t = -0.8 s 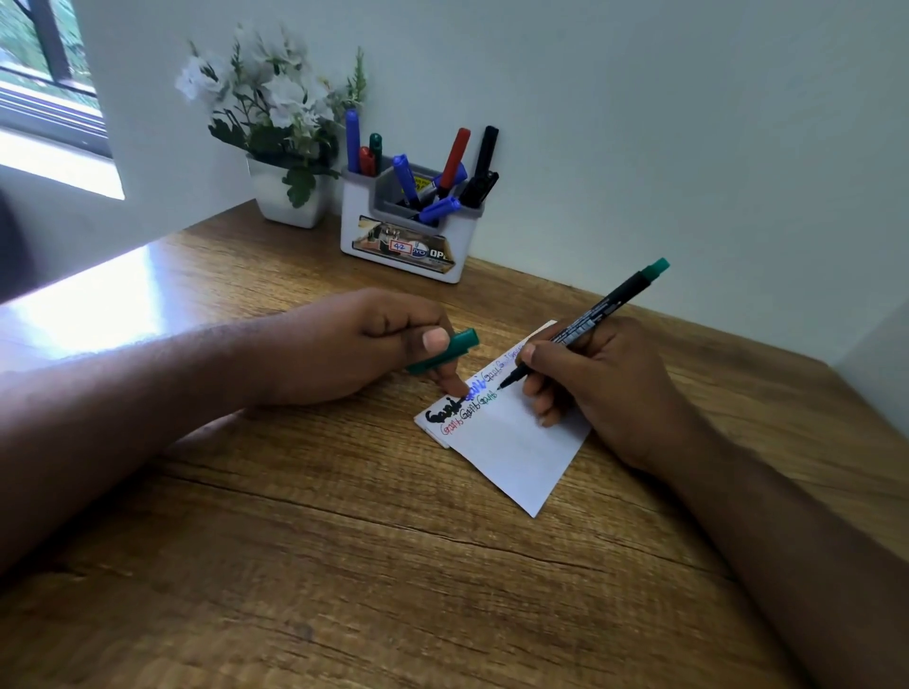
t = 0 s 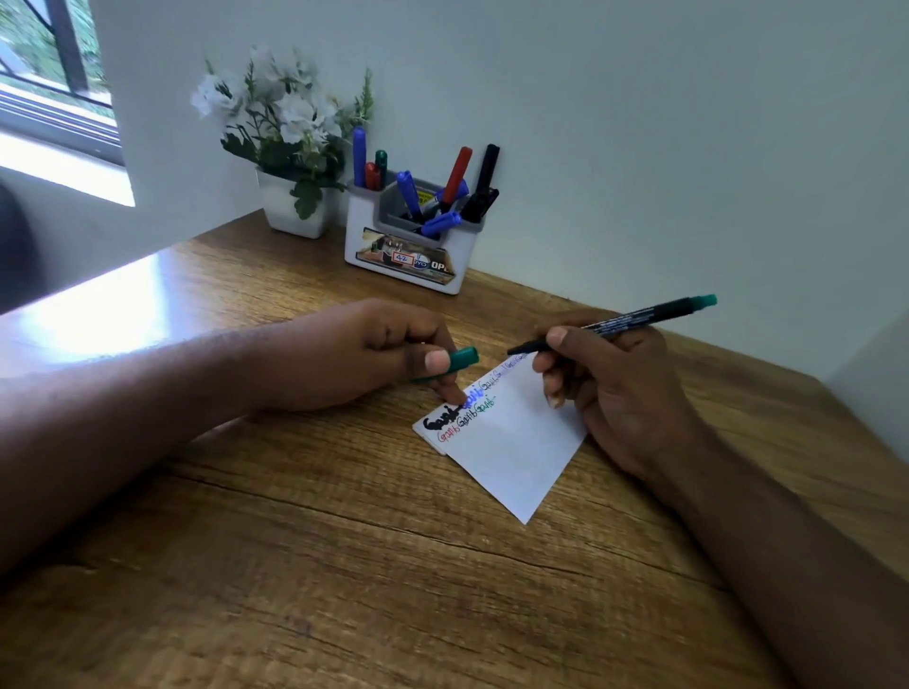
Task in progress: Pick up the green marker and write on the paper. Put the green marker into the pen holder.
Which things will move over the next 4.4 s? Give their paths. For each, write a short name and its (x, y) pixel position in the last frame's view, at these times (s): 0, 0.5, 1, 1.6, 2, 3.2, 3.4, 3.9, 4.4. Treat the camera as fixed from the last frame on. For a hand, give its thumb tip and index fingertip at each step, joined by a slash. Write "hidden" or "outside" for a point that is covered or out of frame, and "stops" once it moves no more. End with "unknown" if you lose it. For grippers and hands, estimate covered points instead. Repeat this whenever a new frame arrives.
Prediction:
green marker with black barrel: (614, 325) (588, 324) (546, 333) (547, 310) (474, 304) (379, 156) (379, 156) (379, 156) hidden
green marker cap: (454, 361) (456, 358) (460, 356) (472, 329) (430, 305) hidden hidden hidden hidden
left hand: (456, 358)/(463, 382) (453, 360)/(461, 377) (463, 345)/(467, 372) (469, 308)/(466, 352) (431, 251)/(449, 315) (395, 289)/(392, 243) (402, 294)/(404, 258) (415, 310)/(420, 293) (420, 330)/(425, 297)
right hand: (548, 333)/(537, 338) (521, 332)/(515, 334) (468, 357)/(473, 330) (498, 300)/(503, 301) (473, 311)/(462, 283) (410, 128)/(396, 99) (484, 273)/(478, 267) (504, 351)/(505, 356) (528, 341)/(528, 377)

